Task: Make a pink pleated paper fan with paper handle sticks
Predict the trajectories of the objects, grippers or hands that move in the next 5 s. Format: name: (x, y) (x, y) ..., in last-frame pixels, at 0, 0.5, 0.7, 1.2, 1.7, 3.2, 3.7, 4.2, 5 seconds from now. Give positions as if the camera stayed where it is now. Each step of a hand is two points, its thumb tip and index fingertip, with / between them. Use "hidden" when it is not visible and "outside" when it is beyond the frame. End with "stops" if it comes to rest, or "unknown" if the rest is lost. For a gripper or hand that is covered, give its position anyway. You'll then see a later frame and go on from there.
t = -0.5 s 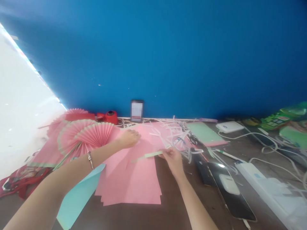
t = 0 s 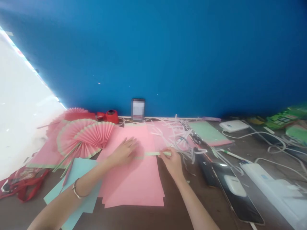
light green paper strip: (157, 154) (156, 156) (156, 156) (156, 156) (155, 156) (136, 156) (134, 154) (135, 158) (136, 153)
black-handled scissors: (197, 139) (197, 139) (197, 139) (197, 139) (197, 139) (193, 135) (188, 137) (182, 140) (152, 148)
left hand: (132, 152)/(139, 144) (137, 165)/(143, 159) (139, 168)/(143, 160) (140, 171)/(145, 160) (140, 170)/(145, 160) (136, 150)/(136, 150) (134, 147)/(136, 147) (133, 149)/(138, 149) (132, 146)/(136, 148)
right hand: (160, 150)/(163, 150) (161, 153)/(164, 153) (160, 153)/(163, 153) (160, 153)/(163, 153) (160, 153)/(163, 153) (189, 134)/(191, 137) unknown

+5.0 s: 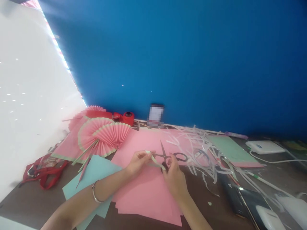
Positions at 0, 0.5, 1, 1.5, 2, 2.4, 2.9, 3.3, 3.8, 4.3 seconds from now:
light green paper strip: (155, 161) (153, 160) (146, 153) (147, 146) (145, 145) (146, 146) (147, 147) stops
black-handled scissors: (168, 158) (167, 160) (167, 161) (159, 167) (158, 169) stops
left hand: (152, 153)/(154, 156) (151, 152)/(154, 155) (147, 148)/(141, 147) (149, 153)/(147, 141) (150, 152)/(145, 140) (149, 154)/(146, 141) (150, 157)/(148, 143) stops
right hand: (166, 165)/(167, 153) (170, 164)/(171, 159) (160, 165)/(162, 169) (157, 167)/(158, 180) (157, 169)/(159, 183) (157, 169)/(159, 183) (156, 171)/(159, 184) stops

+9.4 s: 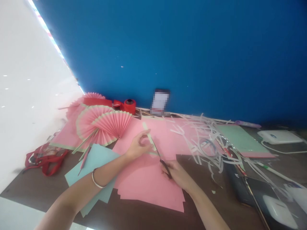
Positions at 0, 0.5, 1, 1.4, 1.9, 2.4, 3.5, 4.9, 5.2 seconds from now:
light green paper strip: (149, 137) (149, 137) (153, 140) (153, 140) (153, 140) (149, 140) (149, 138) (154, 142) (155, 148)
right hand: (157, 163)/(166, 171) (157, 163)/(167, 172) (157, 162)/(165, 171) (157, 162)/(164, 171) (156, 162)/(164, 171) (156, 164)/(166, 172) (164, 162)/(166, 175) (162, 158)/(163, 171) (159, 162)/(164, 173)

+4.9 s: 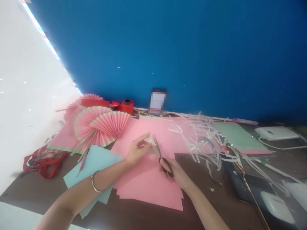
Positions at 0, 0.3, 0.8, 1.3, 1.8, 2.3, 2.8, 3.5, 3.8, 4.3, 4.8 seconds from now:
light green paper strip: (152, 142) (153, 147) (156, 152) (156, 154) (154, 150) (155, 151) (158, 156) (157, 154) (157, 153) (155, 150) (154, 150)
left hand: (152, 144)/(149, 133) (151, 143)/(148, 133) (153, 147)/(153, 136) (155, 150)/(153, 135) (152, 146)/(149, 131) (153, 149)/(152, 134) stops
right hand: (160, 157)/(161, 171) (157, 162)/(162, 172) (157, 162)/(162, 172) (157, 160)/(163, 173) (156, 164)/(162, 172) (156, 166)/(165, 172) (157, 163)/(161, 172) (158, 160)/(159, 171) (158, 159)/(159, 170) (156, 160)/(161, 170) (155, 160)/(160, 172)

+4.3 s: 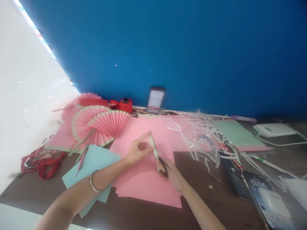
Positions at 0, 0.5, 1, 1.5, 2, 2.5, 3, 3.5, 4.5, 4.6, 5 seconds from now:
left hand: (154, 148)/(149, 131) (153, 148)/(148, 131) (153, 149)/(148, 131) (152, 148)/(147, 131) (148, 138)/(148, 143) stops

